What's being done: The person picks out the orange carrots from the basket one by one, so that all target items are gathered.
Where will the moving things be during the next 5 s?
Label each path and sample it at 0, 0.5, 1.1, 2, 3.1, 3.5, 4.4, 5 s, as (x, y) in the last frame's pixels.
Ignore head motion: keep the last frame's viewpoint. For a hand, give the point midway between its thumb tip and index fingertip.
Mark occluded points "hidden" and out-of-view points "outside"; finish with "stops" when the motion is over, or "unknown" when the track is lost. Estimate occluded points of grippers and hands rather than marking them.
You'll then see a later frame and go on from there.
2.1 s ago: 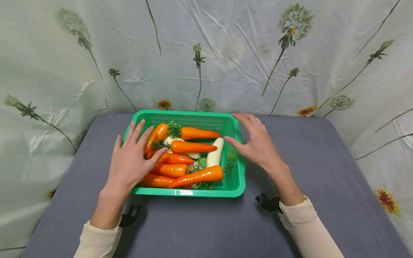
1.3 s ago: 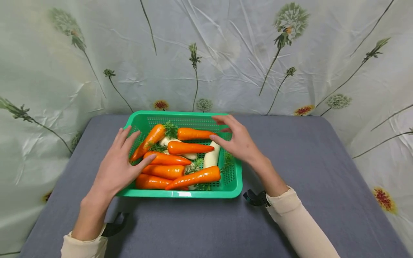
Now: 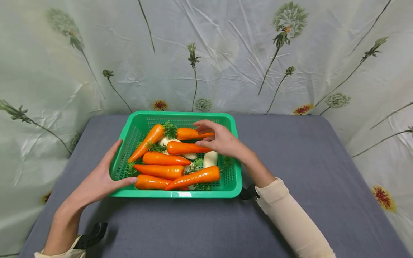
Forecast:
orange carrot: (188, 148) (188, 148) (187, 152) (198, 131) (223, 118) (230, 119) (242, 123) (246, 130)
left hand: (125, 158) (120, 165) stops
right hand: (193, 135) (190, 141) (186, 152) (193, 134) (219, 119) (226, 119) (240, 123) (244, 130)

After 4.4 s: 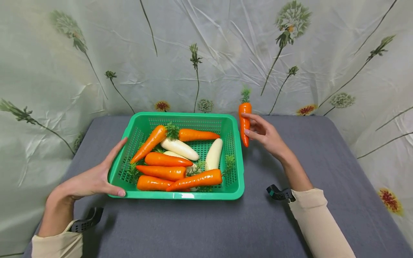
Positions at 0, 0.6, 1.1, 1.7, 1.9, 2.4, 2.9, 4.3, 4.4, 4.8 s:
orange carrot: (245, 124) (248, 131) (249, 137) (249, 140) (248, 140) (249, 139) (250, 138) (250, 134) stops
right hand: (242, 124) (246, 130) (246, 136) (245, 140) (244, 140) (246, 139) (250, 135) (232, 119) (229, 120) (219, 124)

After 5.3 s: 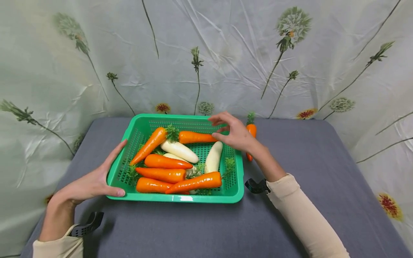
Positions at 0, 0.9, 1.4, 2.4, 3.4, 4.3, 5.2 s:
orange carrot: (197, 138) (197, 138) (197, 139) (193, 141) (192, 135) (206, 121) (223, 119)
right hand: (208, 128) (197, 133) (197, 140) (196, 151) (189, 141) (202, 125) (219, 121)

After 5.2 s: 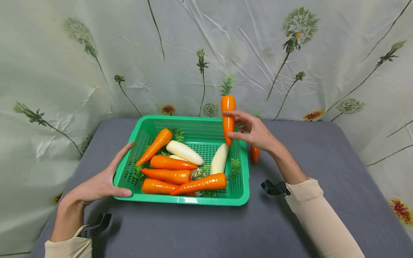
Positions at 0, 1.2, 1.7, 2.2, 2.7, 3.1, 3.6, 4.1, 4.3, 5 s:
orange carrot: (228, 120) (253, 124) (261, 130) (266, 136) (271, 141) (269, 142) stops
right hand: (224, 123) (249, 126) (256, 131) (263, 138) (266, 142) (266, 143) (265, 142) (267, 140) (266, 137) (254, 130)

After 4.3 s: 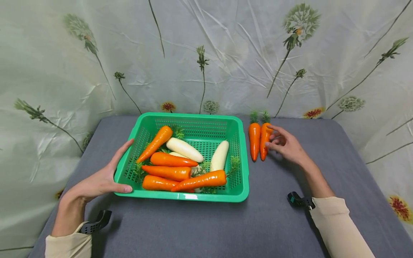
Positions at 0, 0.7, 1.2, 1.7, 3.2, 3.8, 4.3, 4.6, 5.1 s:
orange carrot: (201, 181) (201, 181) (201, 181) (201, 181) (201, 181) (206, 167) (213, 151) (219, 148) (227, 144)
right hand: (266, 135) (254, 128) (241, 138) (229, 152) (214, 180) (218, 157) (230, 143) (235, 137) (239, 138)

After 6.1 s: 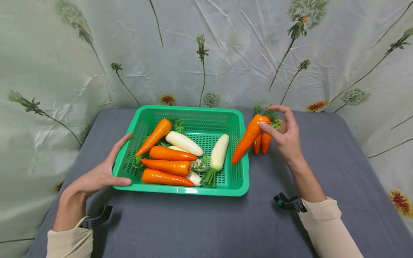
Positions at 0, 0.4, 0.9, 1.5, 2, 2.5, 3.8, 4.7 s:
orange carrot: (250, 138) (260, 133) (276, 136) (278, 137) (278, 138) (279, 137) (277, 140) (277, 140)
right hand: (265, 115) (275, 111) (286, 113) (288, 115) (288, 118) (292, 119) (287, 119) (266, 117)

